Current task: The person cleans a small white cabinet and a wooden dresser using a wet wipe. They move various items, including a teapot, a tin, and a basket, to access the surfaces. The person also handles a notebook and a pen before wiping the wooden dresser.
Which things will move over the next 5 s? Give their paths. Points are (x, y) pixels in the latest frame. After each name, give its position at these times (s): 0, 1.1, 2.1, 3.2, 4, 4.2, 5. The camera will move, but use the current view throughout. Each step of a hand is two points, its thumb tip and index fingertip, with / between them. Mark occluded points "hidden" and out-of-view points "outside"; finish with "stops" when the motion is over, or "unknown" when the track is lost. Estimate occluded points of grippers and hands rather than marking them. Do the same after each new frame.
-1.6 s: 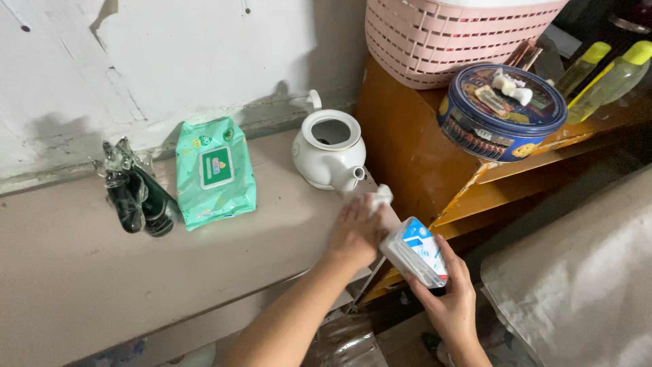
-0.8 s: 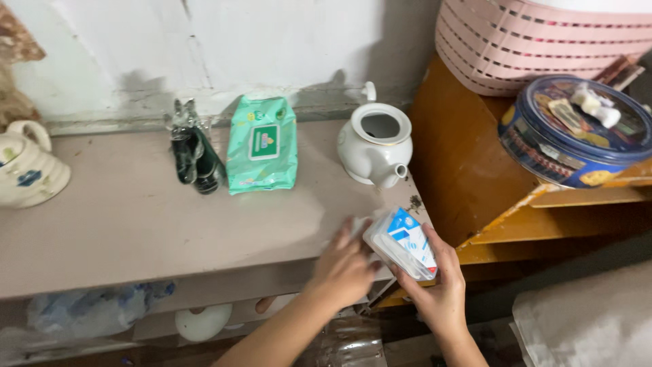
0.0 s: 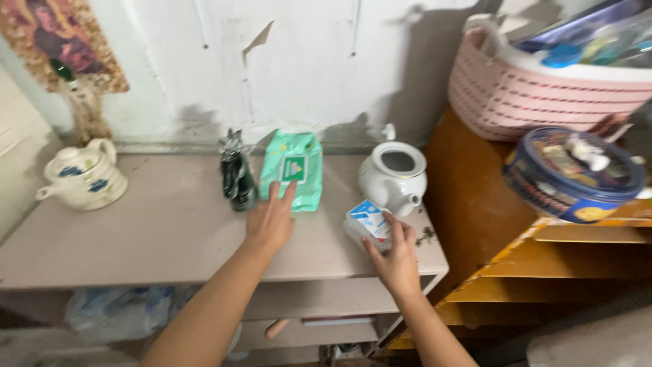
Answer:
white wet wipe: hidden (282, 240) (384, 229) (371, 276) (264, 310) (252, 325) (202, 229)
clear plastic box with blue and white label: (369, 225) (389, 240) outside (617, 146) stops
green pack of wet wipes: (292, 170) (291, 187) (392, 199) (411, 264) (328, 305) (328, 294) (322, 299)
left hand: (288, 218)/(290, 193) (279, 221)/(275, 214) (383, 180)/(388, 177) (371, 227)/(382, 218) (272, 284)/(254, 274) (250, 299)/(250, 301) (208, 267)/(208, 244)
right hand: (364, 240)/(386, 212) (381, 265)/(414, 229) (648, 187)/outside (491, 252)/(494, 242) (367, 317)/(369, 310) (353, 307)/(351, 306) (229, 270)/(250, 227)

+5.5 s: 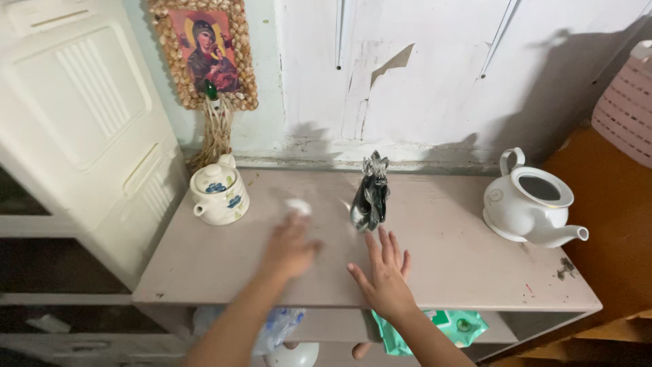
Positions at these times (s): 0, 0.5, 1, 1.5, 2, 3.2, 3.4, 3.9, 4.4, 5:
white wet wipe: (297, 208) (329, 194) (345, 262) (413, 237) (443, 229) (465, 258) (442, 240) (395, 224) stops
clear plastic box with blue and white label: outside outside outside outside outside outside (538, 270) (484, 246) (485, 256) (485, 256)
white lidless teapot: (528, 206) (528, 206) (528, 206) (528, 206) (528, 206) (528, 206) (528, 206) (528, 206) (496, 193) (431, 176)
left hand: (316, 244)/(304, 218) (334, 218)/(334, 200) (379, 315)/(361, 273) (442, 278)/(420, 244) (444, 255)/(446, 235) (498, 214)/(495, 197) (431, 255)/(444, 233) (440, 206)/(429, 184) (472, 181)/(459, 170) (410, 166)/(394, 156)
right hand: (351, 268)/(370, 234) (367, 265)/(381, 238) (387, 263)/(387, 251) (508, 319)/(519, 303) (622, 311)/(651, 285) (642, 285)/outside (532, 302)/(561, 256) (473, 278)/(519, 244) (502, 215)/(521, 193) (438, 197)/(455, 176)

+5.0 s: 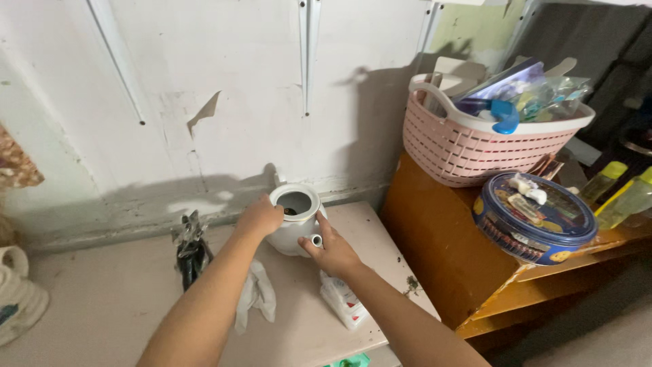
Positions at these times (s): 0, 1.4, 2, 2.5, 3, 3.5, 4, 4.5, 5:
clear plastic box with blue and white label: (344, 301) (316, 291) (319, 291) (314, 289) stops
white lidless teapot: (293, 218) (261, 223) stops
round blue cookie tin: (534, 217) (534, 217) (534, 217) (534, 217) (519, 216) (446, 242) (398, 265) (386, 280) (397, 282)
left hand: (278, 207)/(265, 198) (296, 316)/(316, 247) (303, 314)/(315, 266) (396, 256)/(400, 222) (493, 198)/(463, 194) (395, 219)/(397, 225) (362, 250)/(362, 242) (358, 271)/(348, 264) (370, 265)/(370, 243)
right hand: (300, 240)/(321, 212) (322, 322)/(322, 262) (318, 320)/(325, 259) (393, 302)/(395, 272) (561, 218)/(560, 207) (473, 287)/(511, 244) (425, 287)/(437, 264) (408, 304)/(423, 276) (387, 312)/(406, 263)

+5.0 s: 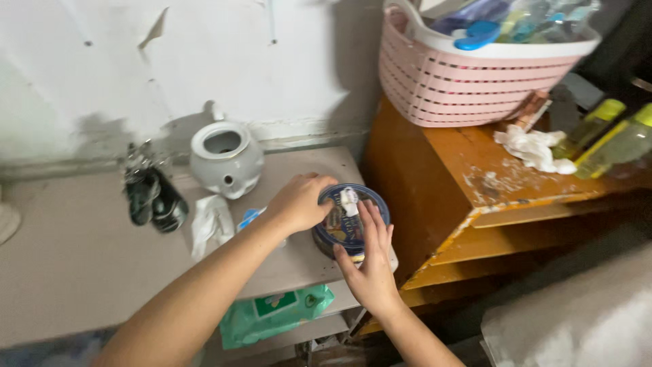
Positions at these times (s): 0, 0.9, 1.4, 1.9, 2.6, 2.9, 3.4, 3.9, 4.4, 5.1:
translucent plastic bag with blue print: hidden (80, 337) (38, 357) outside outside (42, 241) (42, 253) (48, 258) stops
left hand: (330, 205)/(334, 183) outside/(52, 318) (72, 334)/(79, 322) (25, 296)/(59, 292) (46, 176)/(56, 152) (28, 221)/outside (78, 250)/(66, 225) (78, 211)/(74, 201) (331, 207)/(335, 202) (361, 212)/(356, 199)
right hand: (335, 249)/(360, 202) (125, 345)/(125, 303) outside/(120, 325) (6, 345)/(45, 301) (54, 162)/(69, 164) (167, 218)/(173, 208) (96, 284)/(130, 266) (170, 279)/(175, 257) (347, 279)/(354, 265) (364, 222)/(360, 208)

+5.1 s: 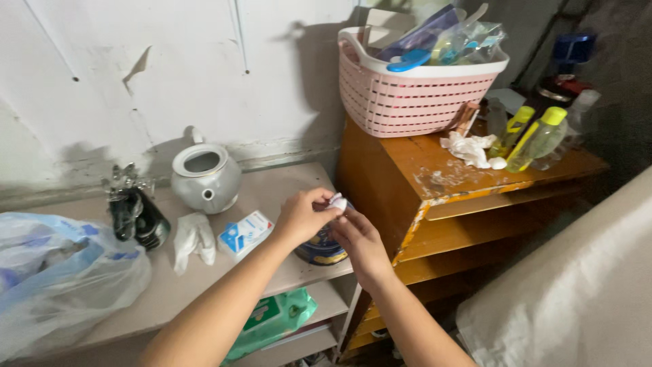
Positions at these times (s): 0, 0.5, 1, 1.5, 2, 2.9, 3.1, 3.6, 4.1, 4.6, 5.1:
translucent plastic bag with blue print: (59, 280) (59, 280) (98, 268) stops
small white cotton wad: (338, 206) (199, 224) (87, 249) hidden hidden hidden hidden hidden hidden hidden hidden
small white plastic ring: (335, 199) (166, 209) (224, 211) (282, 214) (298, 217) (325, 221) stops
small clear plastic scrap: hidden hidden hidden hidden hidden hidden hidden (449, 189) (437, 182) (442, 193) (450, 181)
left hand: (338, 211)/(334, 201) (166, 218)/(168, 214) (67, 277)/(69, 278) (275, 214)/(270, 207) (382, 196)/(383, 186) (466, 186)/(466, 186) (465, 181)/(458, 183) (455, 186)/(449, 183) (442, 173)/(435, 171) (436, 198)/(433, 192) (437, 184)/(429, 182)
right hand: (341, 220)/(338, 209) (199, 230)/(199, 220) (79, 259)/(82, 238) (259, 246)/(263, 235) (415, 248)/(418, 246) (469, 215)/(471, 210) (466, 212)/(470, 207) (457, 208)/(462, 203) (447, 208)/(458, 196) (449, 198)/(452, 191) (470, 185)/(469, 184)

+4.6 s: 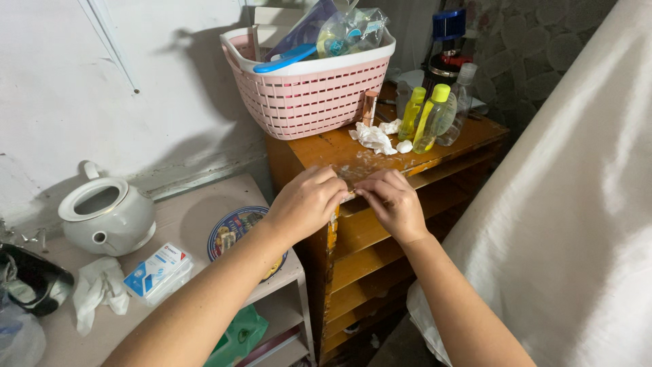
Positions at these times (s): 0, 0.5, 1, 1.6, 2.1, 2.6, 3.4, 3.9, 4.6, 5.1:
translucent plastic bag with blue print: (20, 334) (20, 334) (20, 334) (20, 334) (48, 345) (60, 333) (23, 353) outside outside hidden
small clear plastic scrap: (351, 190) (359, 175) (313, 189) (127, 226) outside outside hidden hidden hidden hidden
left hand: (345, 196)/(342, 190) (346, 180)/(339, 180) (307, 184)/(311, 195) (108, 227)/(120, 224) outside outside outside outside (271, 170)/(278, 157) (381, 154)/(384, 138)
right hand: (361, 193)/(361, 185) (379, 174)/(379, 173) (321, 190)/(314, 182) (141, 220)/(137, 225) outside outside outside outside (281, 196)/(283, 180) (421, 166)/(425, 155)

